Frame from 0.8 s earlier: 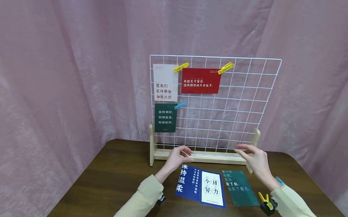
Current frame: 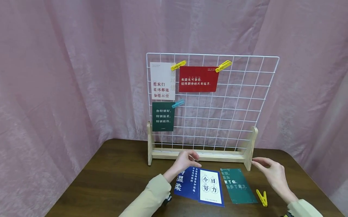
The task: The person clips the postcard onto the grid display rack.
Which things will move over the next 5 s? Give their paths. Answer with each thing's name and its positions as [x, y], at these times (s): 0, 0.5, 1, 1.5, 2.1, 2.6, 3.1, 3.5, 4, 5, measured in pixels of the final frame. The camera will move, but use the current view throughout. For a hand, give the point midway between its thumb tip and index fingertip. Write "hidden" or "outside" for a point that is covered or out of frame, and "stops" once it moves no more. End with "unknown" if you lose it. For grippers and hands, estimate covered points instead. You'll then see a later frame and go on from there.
dark blue postcard with white lettering: [187, 183] [187, 183] [187, 183] [187, 182] [187, 181] [187, 186] [184, 181] [183, 179] [184, 168] [191, 142]
light blue clothespin: [277, 180] [277, 180] [277, 180] [277, 180] [277, 180] [277, 180] [276, 177] [277, 176] [278, 168] [259, 143]
left hand: [198, 162] [195, 164] [187, 167] [186, 168] [185, 170] [183, 174] [179, 167] [179, 162] [179, 150] [183, 126]
right hand: [250, 160] [261, 166] [268, 172] [277, 177] [280, 179] [277, 176] [270, 175] [270, 174] [275, 162] [258, 139]

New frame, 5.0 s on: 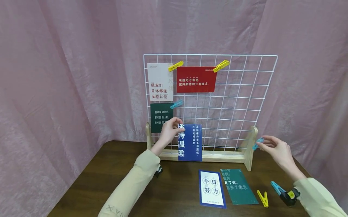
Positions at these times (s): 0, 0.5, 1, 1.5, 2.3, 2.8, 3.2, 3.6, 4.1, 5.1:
dark blue postcard with white lettering: [190, 143] [194, 130] [197, 120] stops
light blue clothespin: [258, 143] [235, 127] [222, 114] [219, 109] [215, 106] stops
left hand: [182, 126] [187, 115] [191, 106] [190, 105] [191, 105] [191, 105] [190, 105] [188, 102] [195, 102] [209, 148]
right hand: [257, 139] [236, 123] [225, 113] [222, 107] [217, 105] [215, 103] [216, 103] [219, 101] [234, 99] [264, 145]

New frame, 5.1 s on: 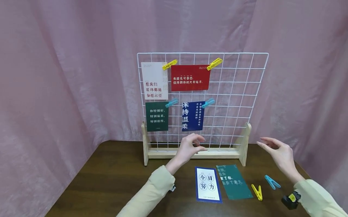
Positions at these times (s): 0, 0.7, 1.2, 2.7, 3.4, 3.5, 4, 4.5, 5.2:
white postcard with blue border: [208, 184] [208, 184] [208, 184] [209, 183] [205, 178] [205, 178] [203, 175] [201, 171] [207, 153]
light blue clothespin: [272, 182] [272, 182] [272, 182] [272, 181] [272, 181] [272, 181] [271, 179] [269, 170] [266, 152]
left hand: [204, 145] [204, 164] [203, 168] [199, 170] [198, 165] [197, 164] [197, 161] [196, 156] [200, 138]
right hand: [257, 141] [262, 161] [266, 170] [269, 181] [270, 183] [271, 183] [271, 180] [269, 171] [267, 152]

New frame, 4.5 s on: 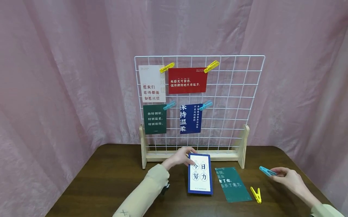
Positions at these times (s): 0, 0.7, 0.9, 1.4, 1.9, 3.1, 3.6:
white postcard with blue border: [200, 174] [204, 156] [205, 144] [207, 126] [212, 114] [223, 90] [222, 87]
light blue clothespin: [268, 172] [264, 153] [263, 145] [262, 132] [256, 118] [251, 78] [249, 69]
left hand: [195, 159] [198, 141] [198, 131] [197, 116] [202, 104] [212, 82] [211, 78]
right hand: [268, 173] [265, 154] [265, 145] [264, 132] [258, 118] [256, 76] [254, 66]

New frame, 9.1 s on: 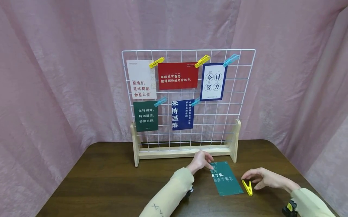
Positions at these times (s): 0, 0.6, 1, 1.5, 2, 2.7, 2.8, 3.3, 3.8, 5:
teal postcard with shiny lettering: [226, 178] [225, 178] [226, 179] [224, 176] [221, 171] [216, 146] [216, 142] [213, 126] [216, 122] [217, 117]
yellow clothespin: [248, 188] [248, 188] [248, 188] [250, 188] [248, 178] [247, 157] [246, 154] [244, 140] [244, 122] [238, 102]
left hand: [211, 164] [209, 166] [210, 168] [207, 165] [208, 155] [205, 132] [204, 128] [202, 114] [206, 109] [209, 104]
right hand: [247, 182] [246, 184] [244, 187] [248, 187] [247, 176] [247, 156] [246, 153] [245, 138] [245, 122] [239, 101]

